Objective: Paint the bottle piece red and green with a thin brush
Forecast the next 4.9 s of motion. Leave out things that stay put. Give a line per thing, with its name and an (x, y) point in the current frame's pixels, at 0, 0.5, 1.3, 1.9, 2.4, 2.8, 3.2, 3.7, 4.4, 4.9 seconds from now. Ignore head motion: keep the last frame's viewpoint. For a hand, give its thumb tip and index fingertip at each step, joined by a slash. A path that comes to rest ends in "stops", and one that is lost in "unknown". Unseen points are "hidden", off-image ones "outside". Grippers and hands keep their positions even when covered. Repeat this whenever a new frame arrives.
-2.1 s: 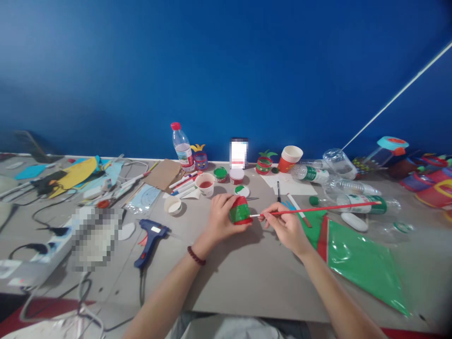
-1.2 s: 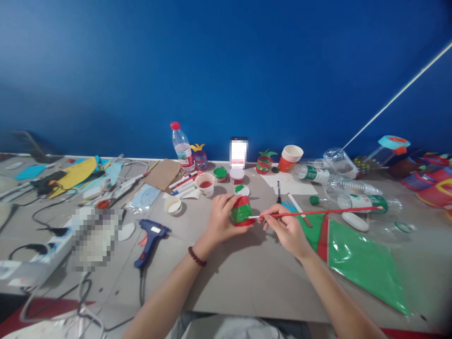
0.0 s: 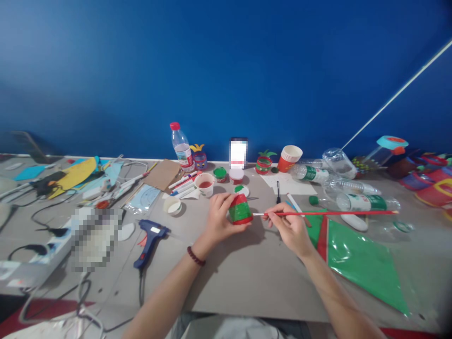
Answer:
red and green bottle piece: (240, 210) (242, 212) (243, 213) (247, 216) stops
long thin red paintbrush: (319, 214) (313, 215) (324, 214) (320, 216) (331, 213) (321, 217) (329, 214) (319, 219) (331, 218) (319, 215)
left hand: (251, 222)/(240, 195) (252, 224)/(243, 196) (252, 225)/(244, 197) (257, 230)/(248, 200) (254, 227)/(245, 198) (258, 232)/(250, 201) (256, 229)/(248, 200) (259, 233)/(250, 201) (258, 233)/(250, 201) (257, 230)/(248, 200)

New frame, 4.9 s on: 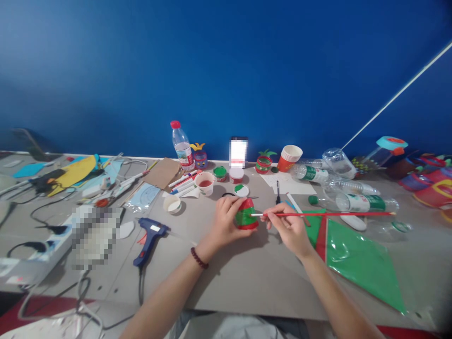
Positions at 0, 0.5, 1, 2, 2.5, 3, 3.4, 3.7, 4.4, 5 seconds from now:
long thin red paintbrush: (319, 215) (329, 214) (319, 214) (324, 212) (324, 215) (320, 245) (287, 245) (285, 244) (288, 240) (340, 211)
left hand: (256, 229)/(248, 199) (257, 230)/(248, 199) (256, 228)/(247, 199) (253, 224)/(243, 196) (253, 224)/(243, 196) (255, 228)/(242, 191) (257, 241)/(243, 190) (257, 242)/(245, 191) (257, 241)/(247, 195) (256, 233)/(246, 202)
right hand: (271, 213)/(268, 216) (273, 212)/(270, 216) (272, 214)/(269, 218) (275, 212)/(273, 215) (270, 215)/(267, 220) (278, 210)/(270, 206) (256, 237)/(259, 208) (257, 234)/(258, 210) (265, 232)/(268, 206) (286, 192)/(273, 187)

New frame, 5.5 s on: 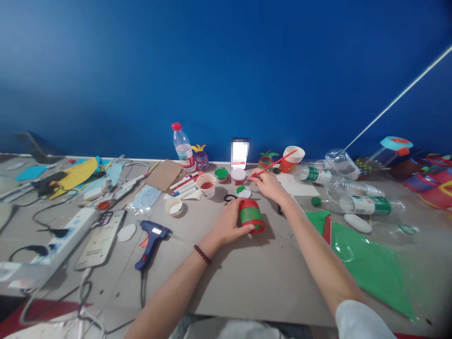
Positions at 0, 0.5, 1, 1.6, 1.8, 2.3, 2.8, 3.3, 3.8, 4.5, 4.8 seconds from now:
long thin red paintbrush: (269, 168) (261, 169) (263, 166) (261, 168) (260, 168) (263, 167) (260, 169) (257, 168) (310, 165) (321, 216) (318, 219)
right hand: (251, 177)/(248, 180) (248, 180)/(245, 183) (249, 178)/(246, 182) (247, 179)/(244, 181) (246, 180)/(243, 182) (248, 178)/(245, 180) (246, 179)/(243, 182) (246, 181)/(243, 185) (268, 172)/(268, 176) (273, 213)/(271, 215) (272, 215)/(268, 217)

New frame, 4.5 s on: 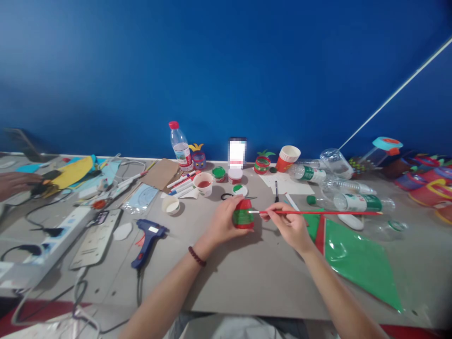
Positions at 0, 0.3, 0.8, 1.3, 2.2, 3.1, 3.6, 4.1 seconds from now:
long thin red paintbrush: (314, 213) (312, 216) (320, 215) (315, 220) (325, 215) (331, 219) (322, 223) (333, 222)

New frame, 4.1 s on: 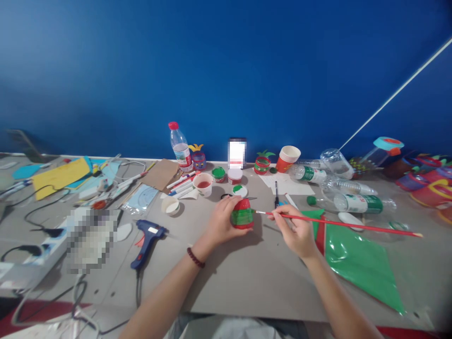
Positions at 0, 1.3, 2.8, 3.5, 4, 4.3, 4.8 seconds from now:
long thin red paintbrush: (332, 223) (320, 224) (318, 168) (257, 165) (256, 165) (255, 165) (259, 163)
right hand: (276, 214)/(273, 218) (269, 218)/(265, 221) (266, 176)/(263, 180) (245, 177)/(242, 179) stops

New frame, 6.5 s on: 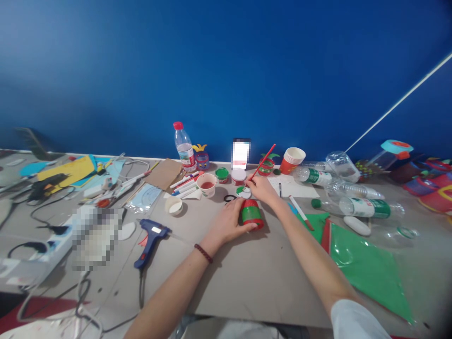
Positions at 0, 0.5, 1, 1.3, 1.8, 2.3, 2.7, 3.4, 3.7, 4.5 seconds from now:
long thin red paintbrush: (259, 166) (289, 157) (322, 205) (327, 221) (323, 228) (329, 226) (327, 222) (329, 229) (331, 225) (329, 228)
right hand: (246, 181)/(244, 184) (259, 169)/(260, 174) (281, 201)/(275, 203) (275, 218)/(273, 219) (268, 222)/(266, 224) (271, 221)/(269, 224) (275, 217)/(274, 223) (271, 222)/(269, 226) stops

